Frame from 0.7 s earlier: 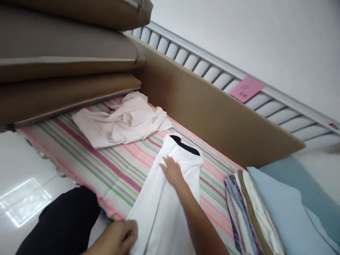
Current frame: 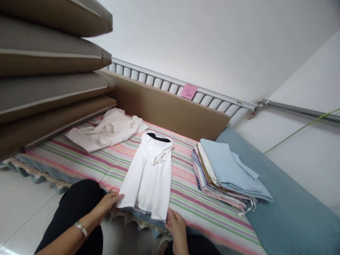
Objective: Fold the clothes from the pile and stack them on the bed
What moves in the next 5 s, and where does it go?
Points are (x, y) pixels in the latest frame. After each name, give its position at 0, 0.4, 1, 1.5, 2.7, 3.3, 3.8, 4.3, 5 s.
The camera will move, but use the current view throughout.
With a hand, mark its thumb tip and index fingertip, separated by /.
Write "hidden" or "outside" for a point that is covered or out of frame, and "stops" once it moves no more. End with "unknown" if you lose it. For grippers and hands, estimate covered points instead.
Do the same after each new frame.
white shirt with black collar: (150, 176) (149, 177) (150, 173) (149, 176) (149, 178) (146, 208) (152, 185) (151, 173) (153, 168)
right hand: (168, 206)/(167, 210) (156, 219)/(157, 225) (159, 213)/(160, 216) (169, 219)/(167, 220) (157, 215)/(158, 219) unknown

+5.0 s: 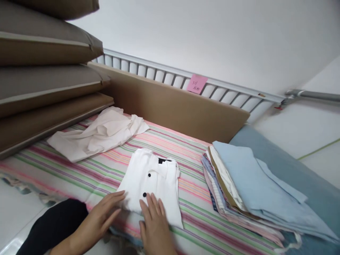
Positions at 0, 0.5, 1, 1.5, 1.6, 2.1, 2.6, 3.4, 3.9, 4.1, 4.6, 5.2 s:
white shirt with black collar: (152, 184) (138, 173) (123, 159) (148, 194) (148, 197) (147, 197) (149, 193) (153, 194) (150, 193) (151, 195) (151, 193) (153, 194)
left hand: (119, 211)/(126, 195) (91, 214)/(99, 204) (73, 212)/(84, 205) (83, 208)/(89, 200) (85, 208)/(92, 200) (113, 182)/(115, 181) (137, 165)/(137, 166) (151, 162)/(150, 163) (139, 170)/(136, 169) (138, 169)/(135, 168) (128, 182)/(131, 172) (120, 224)/(137, 197)

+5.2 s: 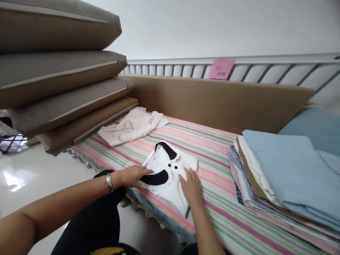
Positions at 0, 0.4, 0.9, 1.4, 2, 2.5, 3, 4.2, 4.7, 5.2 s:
white shirt with black collar: (169, 174) (169, 174) (167, 174) (167, 174) (170, 172) (167, 172) (171, 172) (169, 167) (164, 170) (158, 173)
left hand: (141, 188)/(154, 173) (141, 165)/(154, 164) (135, 176)/(146, 163) (141, 185)/(138, 183) (145, 171)/(148, 172) (144, 174)/(147, 171) (146, 170)/(152, 164) unknown
right hand: (181, 176)/(186, 169) (181, 176)/(186, 169) (182, 175)/(187, 168) (166, 201)/(165, 183) (179, 201)/(170, 189) (169, 190)/(166, 182) (155, 187)/(154, 173) (187, 167)/(187, 165) unknown

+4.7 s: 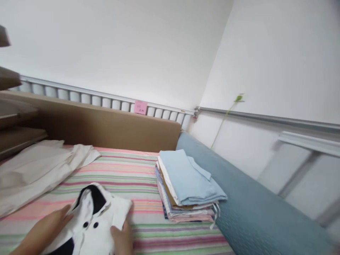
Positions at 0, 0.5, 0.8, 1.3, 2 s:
white shirt with black collar: (87, 238) (76, 251) (73, 244) (66, 240) (169, 163)

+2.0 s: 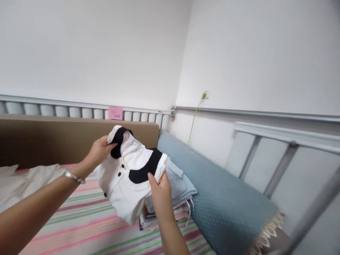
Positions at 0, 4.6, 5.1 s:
pale cream garment: (27, 183) outside outside
left hand: (117, 143)/(116, 142) outside unknown

